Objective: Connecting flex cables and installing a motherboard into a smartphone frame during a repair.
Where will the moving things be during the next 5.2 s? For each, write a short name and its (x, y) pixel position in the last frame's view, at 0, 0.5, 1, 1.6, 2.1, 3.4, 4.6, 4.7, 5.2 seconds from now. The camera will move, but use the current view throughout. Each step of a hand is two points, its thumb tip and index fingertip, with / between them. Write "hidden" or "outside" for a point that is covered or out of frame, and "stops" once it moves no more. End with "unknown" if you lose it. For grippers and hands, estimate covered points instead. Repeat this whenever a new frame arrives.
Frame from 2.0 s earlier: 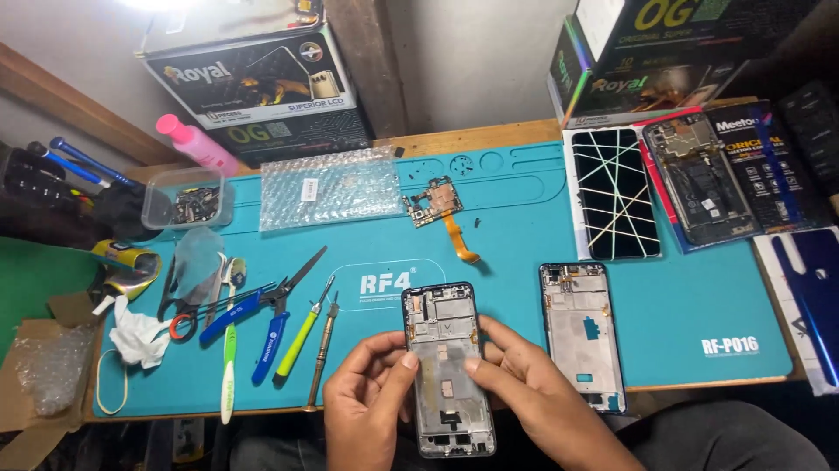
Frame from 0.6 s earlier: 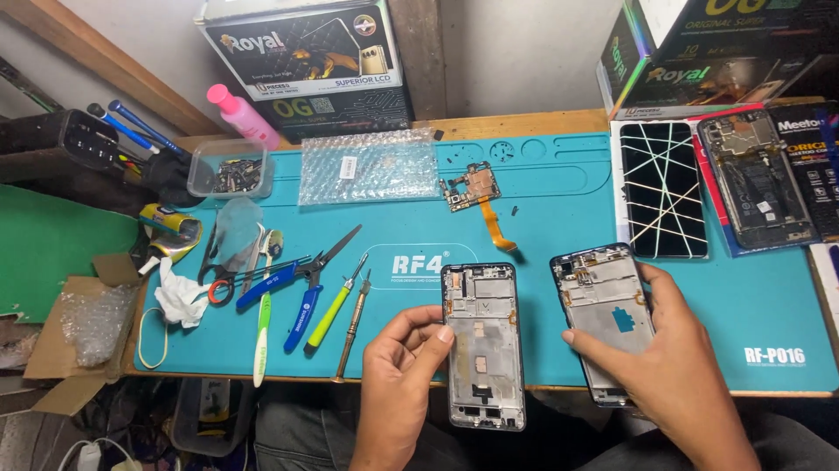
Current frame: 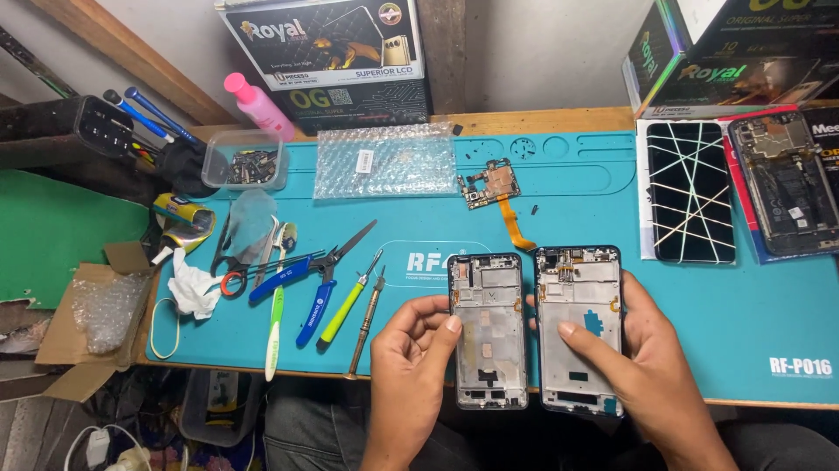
silver phone midframe with copper patches: (488, 331) (484, 332) (485, 331) (492, 322) (493, 323) (436, 326) (436, 315) stops
dark-edged phone frame with cutouts: (579, 330) (570, 331) (566, 334) (574, 328) (575, 331) (659, 305) (619, 320) stops
left hand: (455, 319)/(456, 304) (451, 319)/(454, 305) (452, 320)/(454, 304) (439, 426)/(465, 379) unknown
right hand: (562, 323)/(567, 267) (543, 331)/(560, 265) (523, 344)/(551, 276) (527, 339)/(562, 272) (531, 340)/(566, 273) (638, 285)/(656, 243) (611, 295)/(620, 249) (611, 294)/(619, 248) (612, 297)/(631, 230)

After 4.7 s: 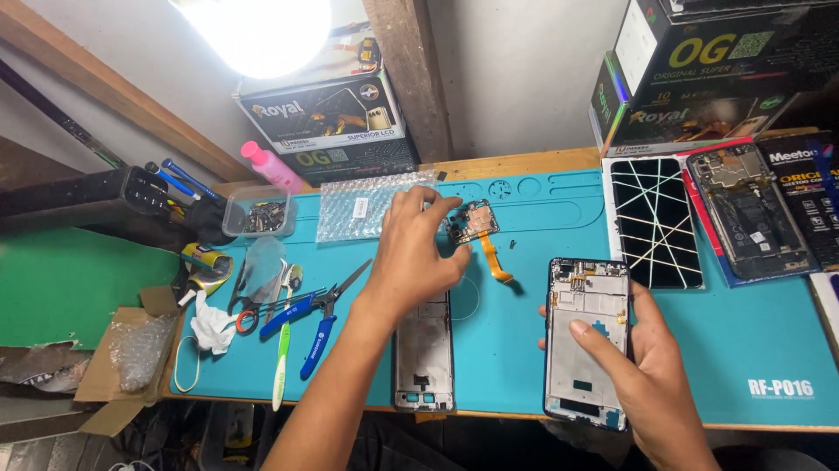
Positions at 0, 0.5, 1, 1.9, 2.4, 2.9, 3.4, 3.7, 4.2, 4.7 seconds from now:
dark-edged phone frame with cutouts: (587, 343) (587, 342) (585, 343) (570, 339) (573, 347) (569, 361) (562, 362) stops
motherboard with orange flex cable: (472, 222) (474, 223) (472, 227) (537, 309) (537, 332) (547, 335) (558, 329) stops
left hand: (467, 247)/(456, 198) (471, 243)/(475, 198) (471, 243)/(475, 212) (529, 331)/(539, 290) (516, 368)/(502, 305) (526, 365)/(509, 314) (536, 357)/(520, 305) (531, 354)/(513, 302) stops
right hand: (577, 319)/(586, 277) (578, 321)/(597, 259) (586, 321)/(616, 245) (578, 323)/(560, 331) (567, 337)/(557, 345) (595, 340)/(617, 251) (588, 339)/(584, 261) (584, 340)/(583, 261) stops

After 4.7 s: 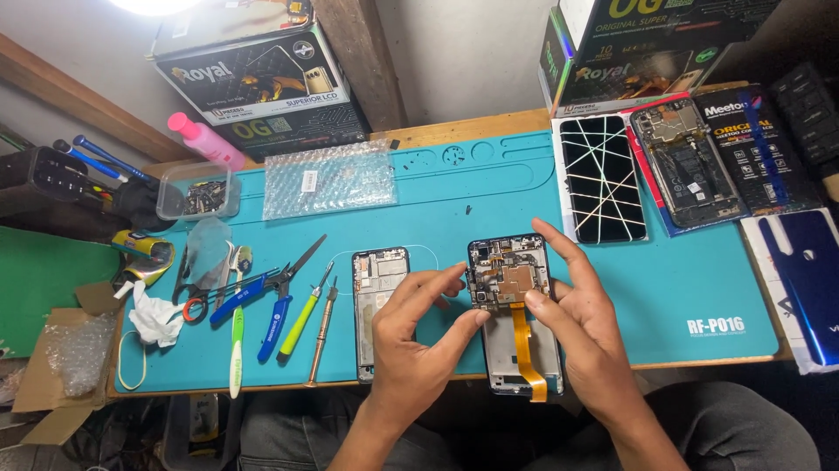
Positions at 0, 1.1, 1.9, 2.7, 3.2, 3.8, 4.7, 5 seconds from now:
dark-edged phone frame with cutouts: (515, 315) (511, 318) (523, 328) (524, 324) (527, 325) (533, 320) (520, 323) (520, 325)
motherboard with orange flex cable: (507, 280) (504, 279) (518, 286) (513, 282) (512, 284) (489, 278) (514, 279) (513, 278)
right hand: (532, 292)/(534, 218) (527, 294)/(526, 223) (511, 299)/(515, 251) (557, 272)/(543, 219) (567, 268)/(544, 221) (571, 262)/(547, 221) (534, 281)/(529, 234) (531, 284)/(526, 235)

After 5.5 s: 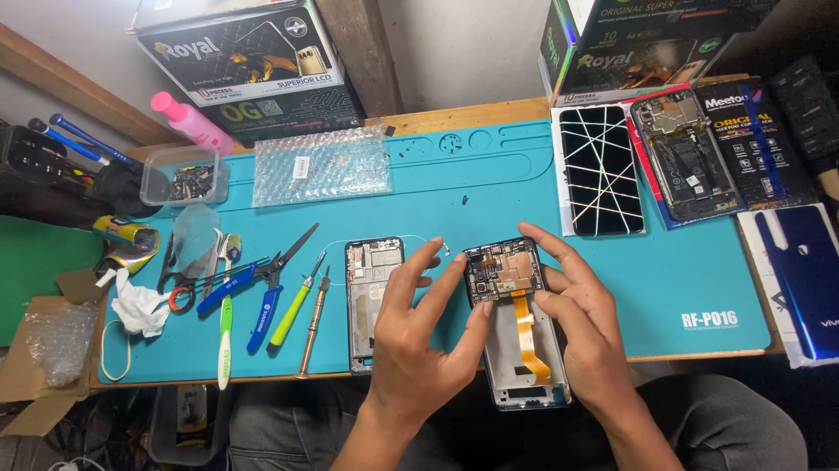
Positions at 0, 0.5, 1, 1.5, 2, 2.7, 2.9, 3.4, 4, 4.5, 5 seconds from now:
motherboard with orange flex cable: (505, 271) (497, 269) (487, 271) (486, 275) (498, 269) (512, 265) (511, 265) (510, 269) (508, 260) (499, 269) (497, 271)
left hand: (483, 303)/(463, 258) (475, 300)/(452, 256) (462, 284)/(449, 238) (493, 260)/(497, 255) (476, 249)/(488, 232) (481, 291)/(482, 270) (477, 287)/(480, 274) (469, 270)/(476, 273) (469, 279)/(462, 253) (479, 302)/(459, 264) (478, 305)/(457, 265)
right hand: (540, 292)/(516, 222) (525, 293)/(518, 218) (516, 296)/(510, 223) (513, 299)/(502, 233) (535, 295)/(514, 222) (535, 280)/(532, 224) (526, 280)/(531, 227) (519, 282)/(527, 233) (528, 284)/(530, 219) (531, 297)/(517, 222) (529, 298)/(513, 224)

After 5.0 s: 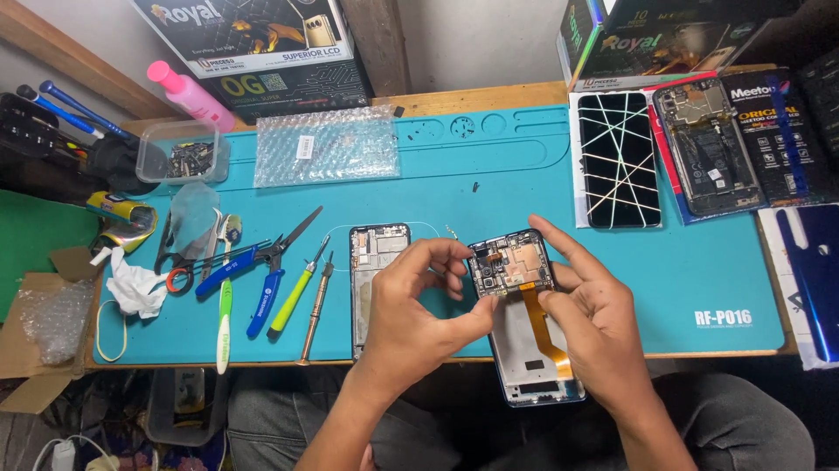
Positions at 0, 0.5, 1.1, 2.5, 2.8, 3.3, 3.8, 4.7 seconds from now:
motherboard with orange flex cable: (511, 264) (520, 270) (523, 275) (543, 287) (530, 274) (526, 270) (521, 262) (520, 260)
left hand: (492, 299)/(471, 257) (496, 308)/(478, 264) (497, 314)/(478, 267) (513, 322)/(491, 273) (501, 309)/(481, 264) (496, 302)/(479, 257) (490, 293)/(474, 248) (499, 292)/(473, 243)
right hand: (544, 293)/(530, 216) (553, 282)/(546, 206) (559, 285)/(553, 205) (569, 276)/(566, 202) (573, 293)/(559, 205) (565, 290)/(555, 207) (564, 290)/(549, 208) (559, 284)/(548, 210)

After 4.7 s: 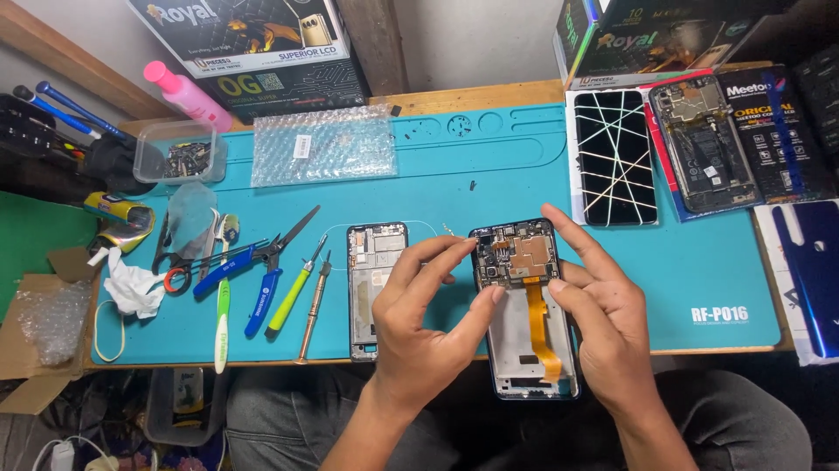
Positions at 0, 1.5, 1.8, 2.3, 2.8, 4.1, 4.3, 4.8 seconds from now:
left hand: (495, 287)/(469, 238) (470, 257)/(476, 232) (474, 256)/(480, 248) (508, 261)/(490, 253) (471, 255)/(494, 247) (480, 249)/(487, 248) stops
right hand: (556, 278)/(544, 205) (550, 274)/(552, 206) (545, 276)/(547, 207) (542, 270)/(547, 209) (542, 269)/(541, 223) stops

